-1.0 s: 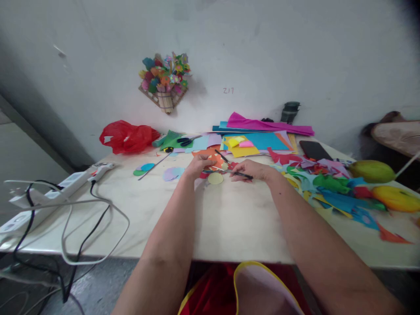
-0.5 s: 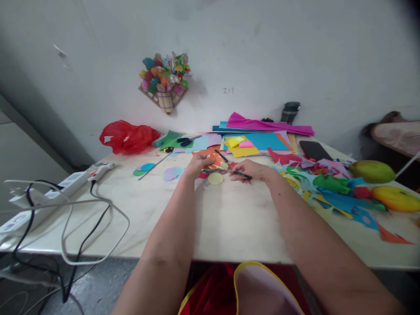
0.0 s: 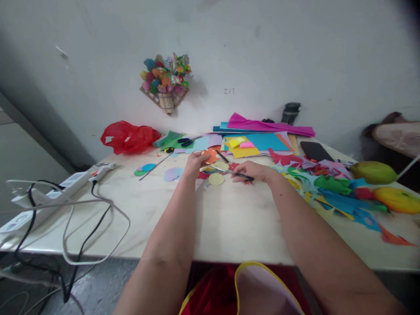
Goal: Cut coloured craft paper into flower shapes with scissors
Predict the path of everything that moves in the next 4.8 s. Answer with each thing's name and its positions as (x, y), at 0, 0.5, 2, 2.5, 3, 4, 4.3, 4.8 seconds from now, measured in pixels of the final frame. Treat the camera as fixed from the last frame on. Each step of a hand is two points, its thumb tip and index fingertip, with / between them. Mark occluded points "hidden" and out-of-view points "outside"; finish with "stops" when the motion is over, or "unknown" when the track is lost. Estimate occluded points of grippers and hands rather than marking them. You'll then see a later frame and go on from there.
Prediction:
black-handled scissors: (234, 174) (236, 154) hidden hidden (234, 155) (234, 166) stops
left hand: (211, 156)/(207, 157) (215, 156)/(213, 157) (225, 157)/(221, 160) (222, 156)/(218, 158) stops
right hand: (231, 183)/(233, 181) (227, 163)/(231, 155) unknown

